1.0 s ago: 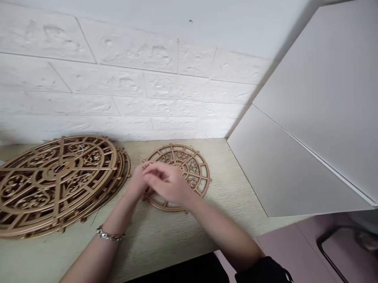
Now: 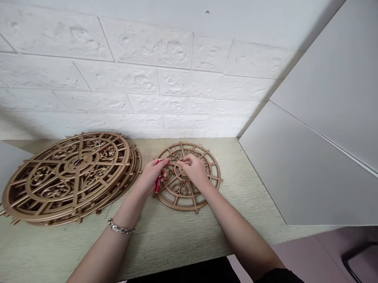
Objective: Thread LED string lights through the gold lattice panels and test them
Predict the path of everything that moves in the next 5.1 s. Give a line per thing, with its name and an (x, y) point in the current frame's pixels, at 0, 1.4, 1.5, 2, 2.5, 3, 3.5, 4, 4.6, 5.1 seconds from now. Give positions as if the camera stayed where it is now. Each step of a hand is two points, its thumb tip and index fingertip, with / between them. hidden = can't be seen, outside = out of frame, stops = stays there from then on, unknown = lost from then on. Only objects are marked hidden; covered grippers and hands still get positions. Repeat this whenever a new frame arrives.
red batteries held end to end: (158, 178) (167, 176) (167, 177) (168, 176) (168, 177) (162, 178) (158, 176) (156, 175) (157, 175) (161, 169)
thin LED string light wire: (174, 162) (174, 165) (174, 165) (176, 165) (176, 166) (178, 163) (167, 184) (164, 190) (162, 190) (172, 179)
left hand: (171, 159)/(171, 161) (167, 157)/(172, 174) (168, 157)/(173, 175) (169, 158)/(173, 175) (173, 162)/(173, 177) (167, 163)/(165, 171) (157, 161)/(152, 166) (154, 161)/(149, 165) (155, 161)/(151, 165) (154, 158)/(160, 161)
right hand: (180, 161)/(184, 164) (176, 166)/(176, 169) (177, 167)/(177, 169) (180, 168)/(181, 167) (182, 169)/(182, 168) (188, 155)/(184, 160) (172, 178)/(172, 186) (165, 191)/(170, 200) (161, 190)/(169, 192) (172, 181)/(176, 179)

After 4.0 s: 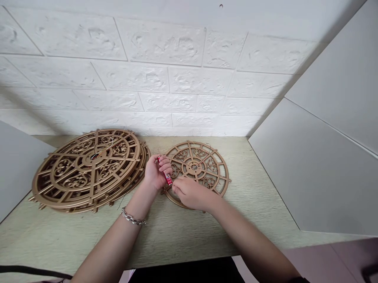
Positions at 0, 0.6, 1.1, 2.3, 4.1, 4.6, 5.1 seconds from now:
red batteries held end to end: (165, 171) (166, 171) (170, 165) (169, 163) (173, 165) stops
thin LED string light wire: (172, 186) (171, 185) (181, 175) (183, 173) (185, 177) (185, 179) (182, 177)
left hand: (163, 157)/(159, 161) (164, 158)/(160, 161) (163, 155)/(169, 157) (161, 153)/(166, 159) (166, 152)/(175, 162) (166, 152)/(177, 162) (165, 153)/(177, 159)
right hand: (174, 187)/(178, 196) (170, 186)/(177, 188) (180, 178)/(184, 176) (189, 173)/(189, 181) unknown

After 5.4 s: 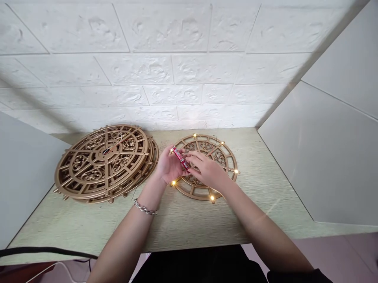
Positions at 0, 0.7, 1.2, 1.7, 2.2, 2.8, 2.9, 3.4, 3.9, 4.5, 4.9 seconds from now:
red batteries held end to end: (181, 159) (176, 156) (177, 157) (177, 157) (178, 157) (178, 156) (178, 156) (179, 157) (188, 167) (191, 170) (192, 171)
thin LED string light wire: (189, 167) (187, 166) (189, 167) (189, 167) (189, 167) (190, 166) (190, 166) (189, 167) (193, 159) stops
left hand: (174, 147)/(184, 152) (168, 144)/(173, 154) (168, 143)/(174, 152) (170, 143)/(174, 154) (168, 144)/(175, 153) (170, 145)/(176, 153) (170, 145)/(176, 153) (172, 144)/(176, 154) (187, 150)/(189, 163) (191, 154)/(194, 169) (189, 153)/(196, 169)
right hand: (189, 169)/(184, 161) (190, 168)/(188, 168) (191, 168)/(189, 170) (191, 167)/(190, 169) (192, 168)/(190, 171) (192, 167)/(192, 170) (192, 167)/(192, 170) (192, 168)/(191, 172) (198, 158)/(193, 147) (196, 158)/(190, 158) (197, 158)/(192, 158)

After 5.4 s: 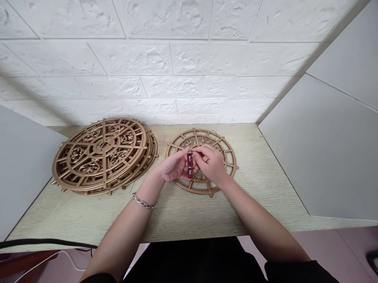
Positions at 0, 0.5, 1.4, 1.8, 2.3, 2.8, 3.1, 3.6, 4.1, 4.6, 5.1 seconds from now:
red batteries held end to end: (190, 164) (187, 164) (173, 150) (174, 152) (173, 151) (173, 150) (166, 145) (158, 143) (183, 165) (186, 162) (187, 162)
thin LED string light wire: (193, 150) (192, 150) (213, 141) (207, 145) (207, 142) (206, 134) (207, 130) (217, 125) (193, 154) stops
left hand: (189, 147)/(194, 163) (187, 146)/(188, 161) (168, 137)/(172, 144) (170, 138)/(174, 145) (169, 138)/(170, 145) (157, 129)/(167, 145) (157, 131)/(160, 140) (150, 134)/(150, 139) (175, 139)/(191, 166) (179, 141)/(188, 166) (188, 144)/(187, 166)
right hand: (195, 153)/(190, 153) (198, 152)/(192, 148) (220, 144)/(213, 148) (216, 149)/(209, 151) (210, 143)/(207, 150) (204, 144)/(201, 145) (202, 143)/(201, 144) (212, 137)/(211, 138) (195, 153)/(194, 153) (193, 155)/(194, 157) (192, 156)/(193, 159)

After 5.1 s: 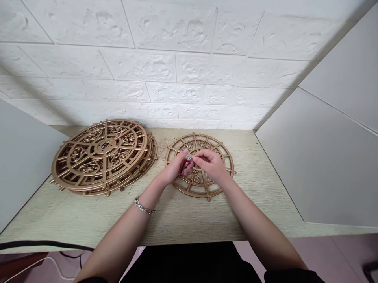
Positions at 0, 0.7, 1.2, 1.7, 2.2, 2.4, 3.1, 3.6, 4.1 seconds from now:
red batteries held end to end: (187, 164) (187, 166) (179, 163) (172, 157) (172, 158) stops
thin LED string light wire: (192, 158) (192, 157) (191, 152) (198, 151) (199, 151) (200, 151) (207, 147) (181, 173) (184, 169)
left hand: (189, 148)/(187, 168) (193, 153)/(187, 169) (184, 149)/(181, 161) (168, 143)/(166, 152) (169, 144)/(168, 150) (169, 144)/(168, 151) (169, 145)/(168, 151) (170, 145)/(168, 150) (172, 146)/(170, 152)
right hand: (192, 159)/(193, 162) (193, 159)/(193, 161) (214, 140)/(209, 138) (208, 143)/(201, 144) (203, 150)/(202, 147) (204, 148)/(204, 144) (213, 147)/(205, 146) (179, 177)/(187, 177) (182, 173)/(188, 173)

